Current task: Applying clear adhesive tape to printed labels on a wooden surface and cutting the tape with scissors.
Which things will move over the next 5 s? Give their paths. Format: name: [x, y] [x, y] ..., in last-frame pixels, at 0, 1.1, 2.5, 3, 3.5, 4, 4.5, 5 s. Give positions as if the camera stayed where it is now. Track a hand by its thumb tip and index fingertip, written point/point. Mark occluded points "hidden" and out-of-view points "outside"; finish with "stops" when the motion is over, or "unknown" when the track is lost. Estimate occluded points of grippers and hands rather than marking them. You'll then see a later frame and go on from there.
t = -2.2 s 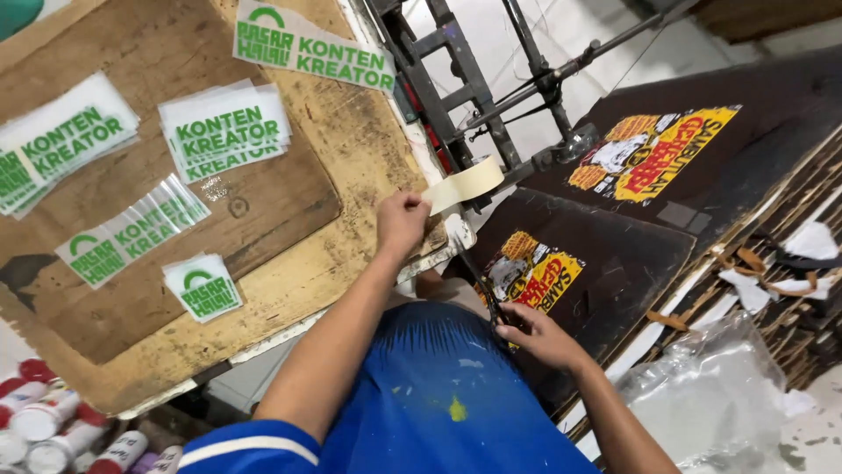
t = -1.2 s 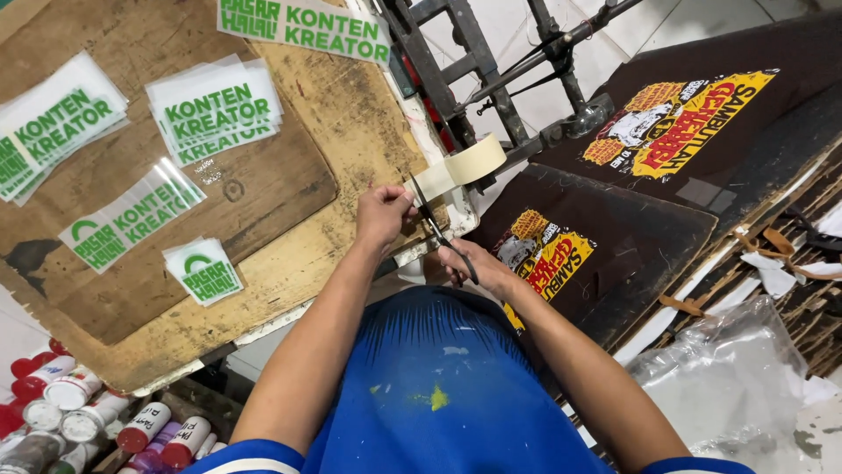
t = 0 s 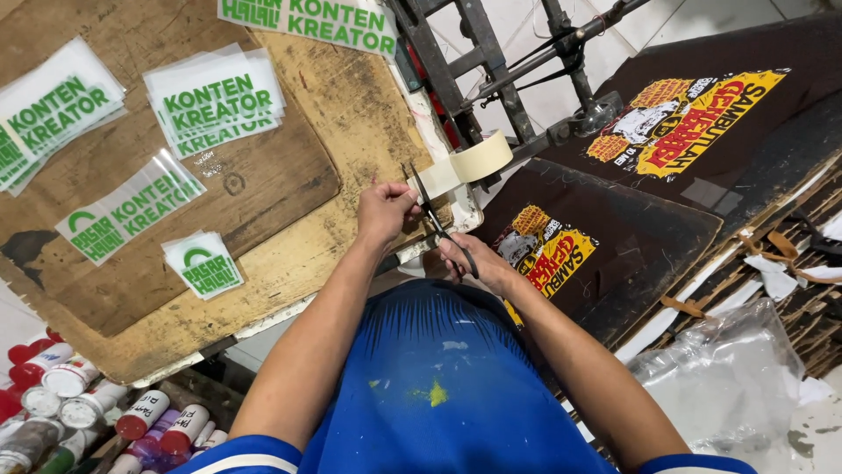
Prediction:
black scissors: [434, 221] [379, 226] [31, 258] stops
small strip of masking tape: hidden [301, 246] hidden hidden hidden [48, 230] [65, 231] [67, 232]
left hand: [415, 193]/[411, 192] [298, 251]/[305, 243] [67, 270]/[56, 253] [83, 270]/[71, 252] [91, 274]/[74, 252] [108, 277]/[82, 247] [113, 276]/[88, 247] [113, 277]/[94, 247]
right hand: [435, 238]/[444, 260] [401, 263]/[419, 253] [75, 255]/[94, 245] [83, 257]/[101, 244] [80, 256]/[97, 241] [53, 215]/[64, 219] [60, 216]/[80, 220] [63, 217]/[81, 219]

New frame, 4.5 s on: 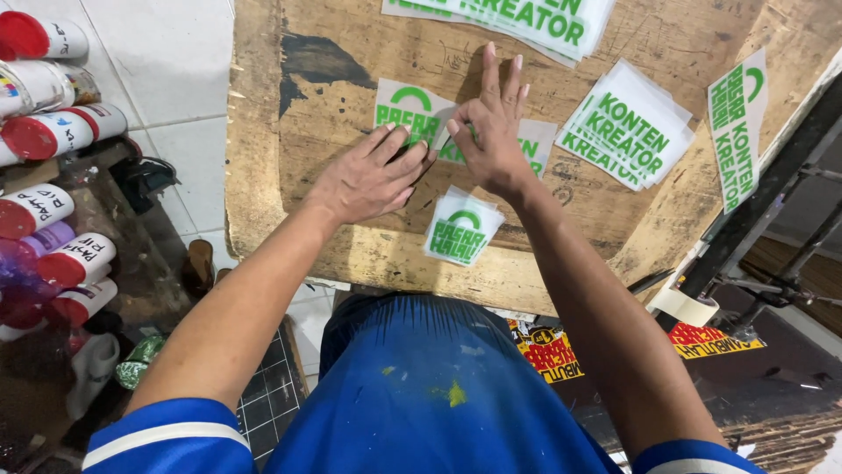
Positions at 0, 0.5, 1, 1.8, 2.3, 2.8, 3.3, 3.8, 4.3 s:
long Pasar Halal Konten Kreator label: [460, 130] [460, 130] [460, 130] [460, 130] [460, 130] [460, 130] [457, 131] [457, 128] outside
small strip of masking tape: [442, 136] [439, 136] [439, 131] [438, 129] [440, 126] [439, 137] [445, 130] [434, 128] outside
left hand: [410, 196]/[423, 155] [409, 197]/[423, 156] [410, 195]/[429, 152] [408, 195]/[431, 152] [415, 188]/[430, 149] [399, 167]/[398, 133] [390, 129]/[382, 77] [378, 124]/[357, 66] [389, 138]/[357, 85]
right hand: [452, 118]/[451, 131] [449, 118]/[448, 128] [435, 135]/[445, 126] [440, 120]/[459, 92] [421, 130]/[464, 80] [454, 146]/[483, 91] [501, 162]/[532, 116] [500, 151]/[518, 120] [523, 14]/outside

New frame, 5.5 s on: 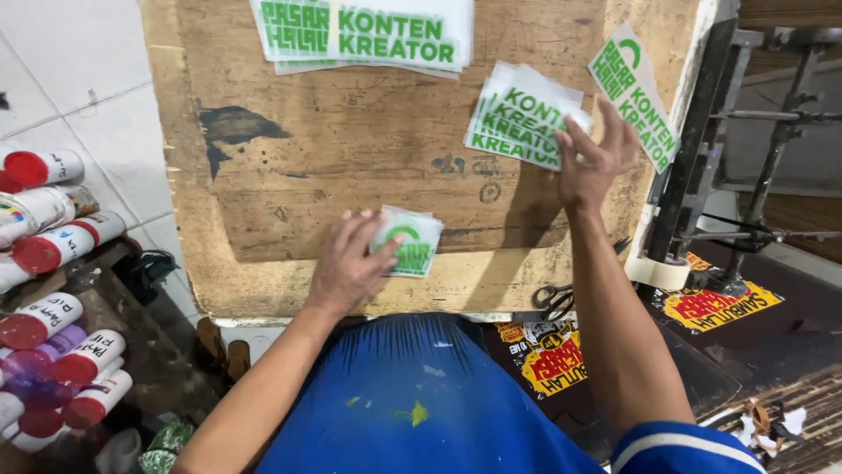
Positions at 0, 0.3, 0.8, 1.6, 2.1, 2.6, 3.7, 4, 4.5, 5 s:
small Pasar Halal logo label: [408, 245] [322, 156] [320, 159] [322, 167] stops
Konten Kreator text label: [530, 113] [449, 164] [409, 166] stops
left hand: [399, 259]/[403, 238] [318, 175]/[312, 148] [338, 213]/[335, 176] [339, 220]/[335, 183] stops
right hand: [558, 126]/[564, 119] [469, 175]/[474, 158] [412, 218]/[408, 176] stops

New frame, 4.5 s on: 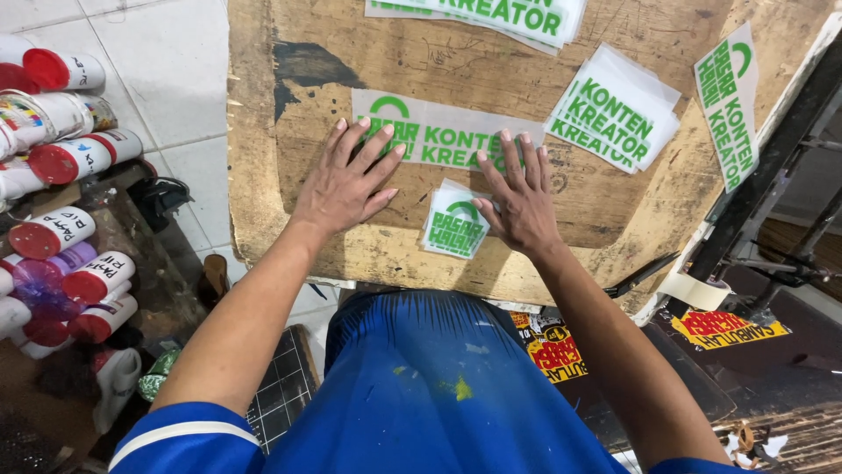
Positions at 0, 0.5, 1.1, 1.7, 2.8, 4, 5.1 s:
black scissors: [626, 284] [626, 284] [626, 284] [629, 301] [652, 356] [663, 376] [668, 366]
left hand: [398, 187]/[404, 147] [400, 188]/[403, 148] [414, 179]/[404, 146] [509, 303]/[517, 285] [692, 303]/[688, 305] [667, 301]/[661, 298] [661, 298]/[655, 294]
right hand: [471, 198]/[477, 155] [471, 199]/[477, 155] [486, 192]/[497, 160] [579, 306]/[602, 318] [652, 397]/[656, 384] [647, 404]/[658, 401] [657, 397]/[647, 388]

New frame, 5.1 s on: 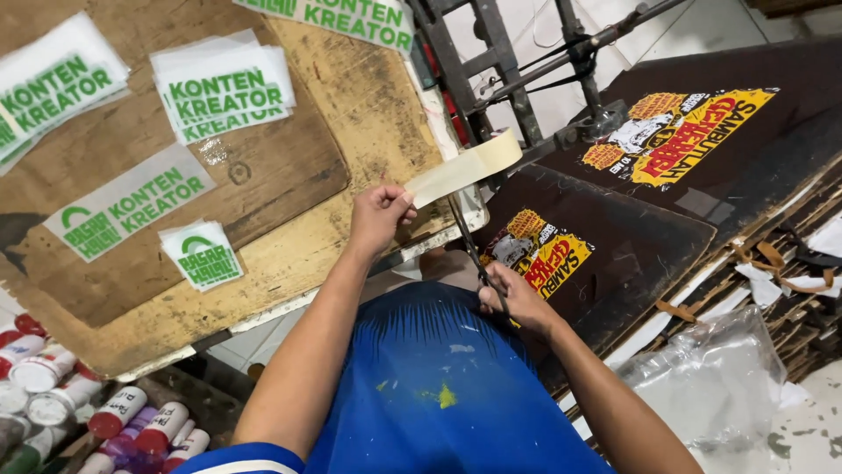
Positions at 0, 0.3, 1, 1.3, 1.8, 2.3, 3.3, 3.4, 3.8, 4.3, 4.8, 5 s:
black scissors: [474, 254] [444, 241] [430, 232] [429, 235] [428, 232] [384, 238] [99, 243] stops
small strip of masking tape: hidden hidden hidden hidden hidden [327, 248] [86, 267] [78, 258] [76, 247] hidden hidden hidden
left hand: [409, 196]/[408, 196] [410, 198]/[409, 199] [409, 198]/[410, 200] [408, 199]/[409, 200] [411, 198]/[410, 200] [326, 254]/[325, 251] [62, 288]/[78, 276] [54, 275]/[62, 263] [78, 266]/[94, 261] [49, 252]/[29, 236] [81, 253]/[59, 234] [81, 256]/[61, 236]
right hand: [476, 295]/[481, 288] [453, 275]/[455, 276] [440, 259]/[443, 267] [439, 260]/[442, 268] [434, 262]/[448, 267] [402, 271]/[415, 249] [110, 259]/[108, 254] [100, 250]/[102, 246] [72, 245]/[88, 235] [85, 242]/[106, 228] [90, 242]/[110, 227] [90, 240]/[113, 226]

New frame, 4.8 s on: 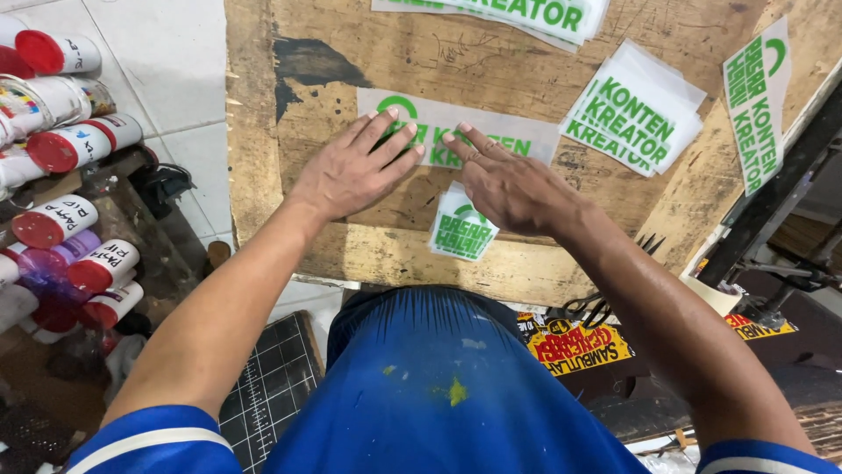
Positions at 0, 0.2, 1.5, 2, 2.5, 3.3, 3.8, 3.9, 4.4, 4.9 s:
small strip of masking tape: hidden hidden hidden [445, 139] [430, 136] [424, 137] [426, 132] stops
left hand: [402, 165]/[422, 145] [403, 170]/[423, 149] [397, 182]/[420, 155] [395, 185]/[425, 151] [397, 185]/[423, 151] [396, 186]/[424, 151] [397, 187]/[420, 150] [396, 190]/[421, 149] [396, 185]/[425, 150] [393, 181]/[423, 149]
right hand: [471, 190]/[480, 178] [473, 189]/[481, 179] [452, 170]/[461, 161] [459, 123]/[464, 135] [440, 118]/[447, 127] [432, 121]/[439, 127] [423, 134]/[437, 125] [424, 137]/[436, 124] [422, 125]/[442, 84] [412, 123]/[439, 78]

